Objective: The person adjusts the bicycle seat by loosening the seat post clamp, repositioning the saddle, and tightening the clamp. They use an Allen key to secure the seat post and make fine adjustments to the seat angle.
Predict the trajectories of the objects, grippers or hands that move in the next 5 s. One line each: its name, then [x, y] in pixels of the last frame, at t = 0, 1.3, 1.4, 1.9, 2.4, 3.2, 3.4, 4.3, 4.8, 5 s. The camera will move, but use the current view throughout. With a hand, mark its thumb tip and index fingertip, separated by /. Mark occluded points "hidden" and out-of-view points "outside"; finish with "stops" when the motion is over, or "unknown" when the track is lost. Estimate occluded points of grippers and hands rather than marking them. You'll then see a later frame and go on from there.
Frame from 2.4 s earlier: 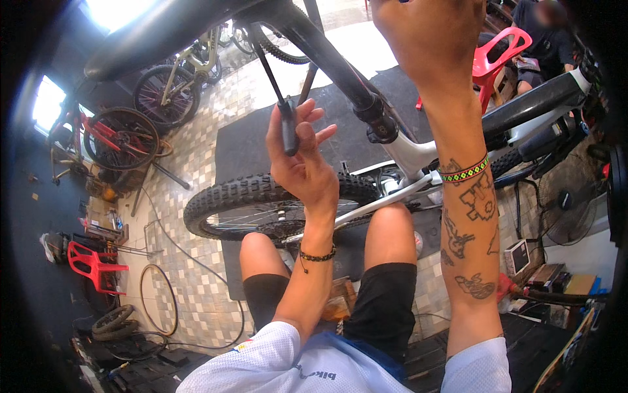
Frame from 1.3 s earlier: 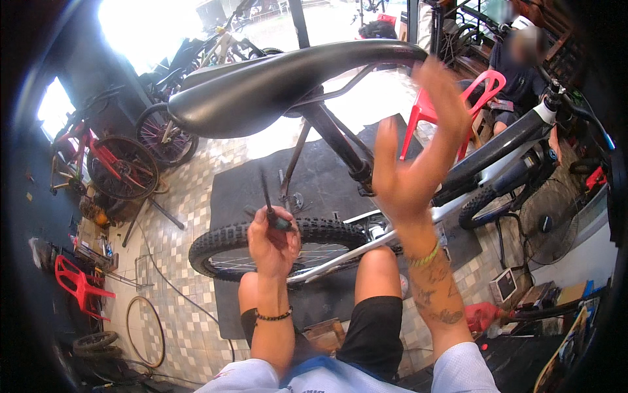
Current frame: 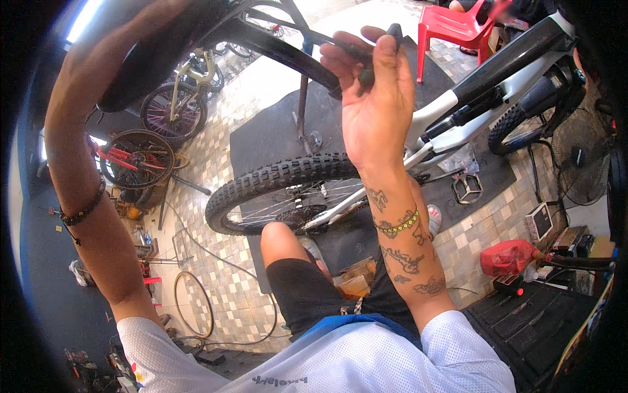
black T-handle Allen key: [367, 59] [352, 58] [352, 56] [340, 56] [335, 56] [335, 53] [333, 55] [335, 60] [342, 59] [342, 60]
left hand: outside outside outside [259, 92]/[256, 81] [287, 31]/[286, 24] [286, 28]/[277, 22] [285, 30]/[278, 24] [286, 33]/[278, 24] [282, 33]/[277, 21] [276, 32]/[272, 16]
right hand: [396, 43]/[366, 30] [353, 72]/[356, 34] [352, 67]/[353, 29] [346, 66]/[342, 46] [344, 78]/[346, 47] [354, 61]/[339, 48] [344, 66]/[338, 49] [343, 77]/[343, 52] [343, 89]/[356, 46] [338, 90]/[350, 46]

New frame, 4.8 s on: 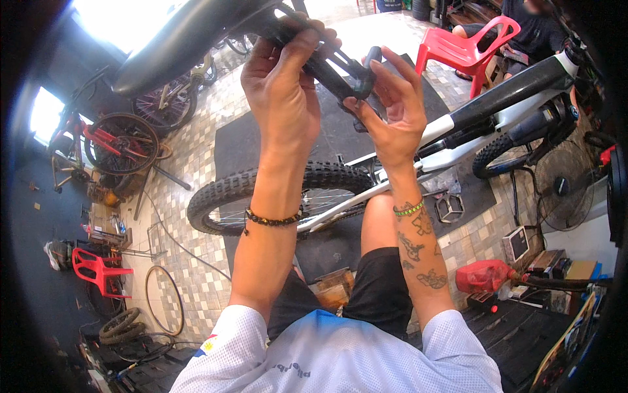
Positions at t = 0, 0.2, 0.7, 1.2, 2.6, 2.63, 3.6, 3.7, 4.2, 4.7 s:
left hand: [308, 36]/[305, 23] [303, 34]/[301, 17] [308, 33]/[299, 19] [309, 35]/[301, 21] [308, 32]/[299, 19] [308, 32]/[300, 18] [309, 32]/[293, 17] [308, 32]/[292, 16] [311, 34]/[295, 19] [305, 33]/[286, 15]
right hand: [352, 101]/[372, 62] [346, 102]/[368, 61] [374, 70]/[349, 59] [348, 101]/[364, 59] [350, 101]/[361, 67] [350, 100]/[361, 67] [365, 74]/[351, 61] [361, 77]/[352, 61] [356, 93]/[368, 60] [350, 95]/[368, 61]

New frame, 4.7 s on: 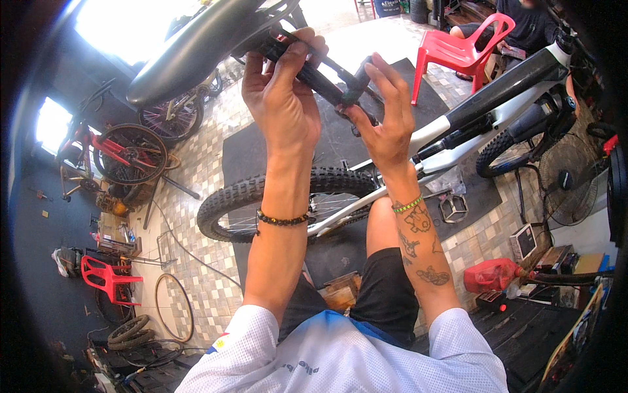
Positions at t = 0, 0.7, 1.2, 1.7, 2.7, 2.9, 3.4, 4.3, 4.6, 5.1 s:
left hand: [301, 47]/[283, 31] [307, 46]/[289, 29] [306, 48]/[298, 37] [302, 47]/[288, 30] [307, 49]/[298, 42] [311, 48]/[310, 40] [301, 49]/[302, 39] [308, 43]/[301, 31] [307, 44]/[298, 33] [302, 47]/[294, 36]
right hand: [347, 102]/[362, 69] [360, 79]/[350, 67] [354, 91]/[362, 67] [339, 114]/[358, 75] [356, 85]/[349, 73] [359, 88]/[355, 73] [346, 111]/[354, 76] [348, 101]/[365, 65] [361, 92]/[358, 68] [356, 82]/[348, 74]

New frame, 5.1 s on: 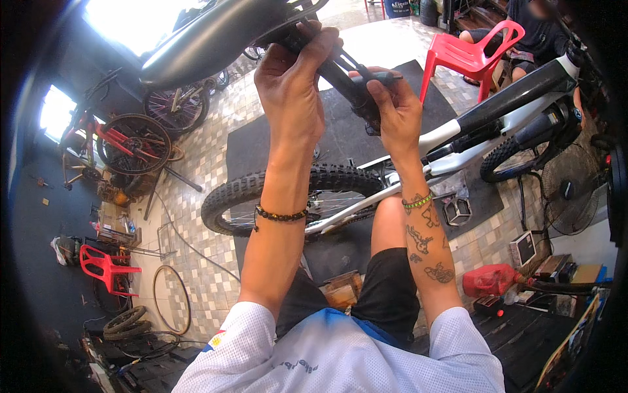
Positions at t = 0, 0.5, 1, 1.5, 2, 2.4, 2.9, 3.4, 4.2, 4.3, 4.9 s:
left hand: [323, 42]/[316, 31] [321, 42]/[314, 27] [318, 40]/[305, 20] [325, 38]/[311, 23] [325, 40]/[314, 27] [325, 44]/[317, 33] [322, 39]/[307, 26] [326, 39]/[307, 24] [325, 46]/[306, 32] [332, 47]/[313, 31] [327, 46]/[312, 34]
right hand: [373, 81]/[364, 73] [364, 96]/[375, 67] [361, 96]/[369, 63] [376, 80]/[363, 73] [376, 80]/[366, 66] [360, 97]/[375, 67] [352, 103]/[378, 64] [369, 95]/[377, 64] [369, 51]/[356, 78] [371, 54]/[361, 84] [371, 54]/[348, 81]

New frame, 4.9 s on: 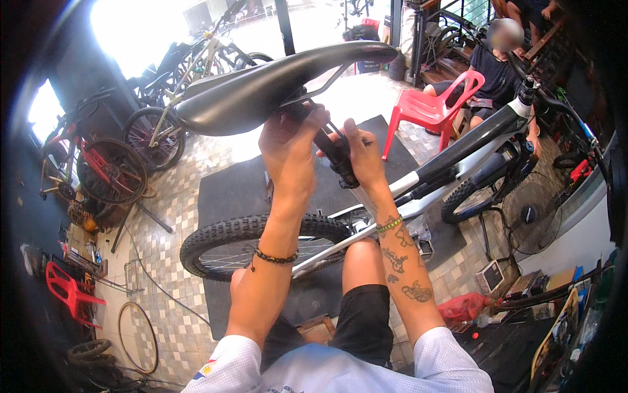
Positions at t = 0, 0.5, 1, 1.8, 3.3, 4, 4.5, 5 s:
left hand: [319, 114]/[307, 103] [318, 112]/[307, 102] [309, 116]/[293, 101] [314, 112]/[297, 97] [314, 113]/[302, 95] stops
right hand: [350, 120]/[328, 141] [317, 151]/[337, 127] [316, 163]/[327, 138] [337, 129]/[338, 129] [326, 141]/[334, 132] [316, 154]/[336, 135] [315, 147]/[344, 133] [322, 147]/[340, 139]

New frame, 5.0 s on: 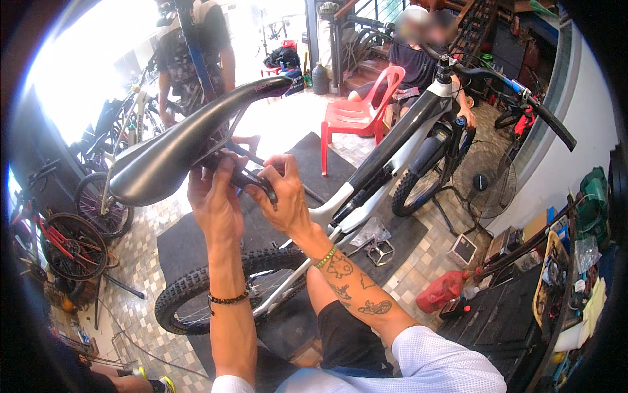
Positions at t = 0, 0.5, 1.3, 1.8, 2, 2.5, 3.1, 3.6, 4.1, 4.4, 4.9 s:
black T-handle Allen key: [261, 184] [260, 183] [265, 181] [268, 177] [266, 177] [265, 170] [270, 172] [270, 172] [269, 171] [263, 171] [259, 174]
left hand: [228, 161]/[216, 147] [226, 163]/[215, 149] [228, 158]/[213, 142] [230, 156]/[217, 148] [230, 157]/[218, 148] [231, 161]/[220, 149] [269, 196]/[265, 158] [268, 185]/[263, 162] [274, 188]/[266, 155] [271, 187]/[266, 161] [270, 189]/[264, 169]
right hand: [246, 189]/[263, 176] [249, 183]/[261, 175] [251, 179]/[262, 173] [253, 175]/[262, 167] [255, 176]/[262, 169] [253, 166]/[257, 161] [259, 162]/[272, 159] [274, 156]/[272, 166] [262, 162]/[274, 152] [254, 178]/[263, 137] [249, 183]/[248, 154]

